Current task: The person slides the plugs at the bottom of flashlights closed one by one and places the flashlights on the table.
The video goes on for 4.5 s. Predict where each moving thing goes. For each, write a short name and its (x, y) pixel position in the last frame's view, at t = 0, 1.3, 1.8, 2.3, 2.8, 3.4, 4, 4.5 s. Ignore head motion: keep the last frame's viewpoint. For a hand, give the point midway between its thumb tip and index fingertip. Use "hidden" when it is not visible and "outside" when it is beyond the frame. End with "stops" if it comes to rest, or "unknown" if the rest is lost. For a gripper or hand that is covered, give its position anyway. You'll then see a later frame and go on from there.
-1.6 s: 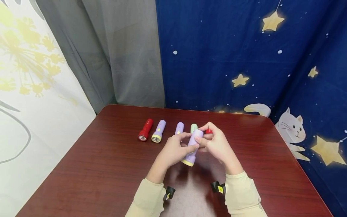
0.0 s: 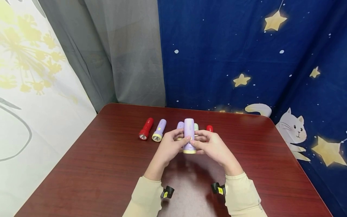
purple flashlight with yellow rim: (189, 136) (192, 133) (201, 127) (210, 118) (219, 123) (222, 136) (224, 140) (225, 139)
right hand: (188, 138) (190, 136) (198, 130) (208, 122) (218, 127) (221, 139) stops

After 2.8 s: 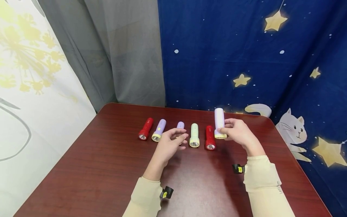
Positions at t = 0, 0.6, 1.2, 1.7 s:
purple flashlight with yellow rim: (220, 124) (222, 136) (224, 140) (225, 140)
right hand: (218, 127) (221, 140) stops

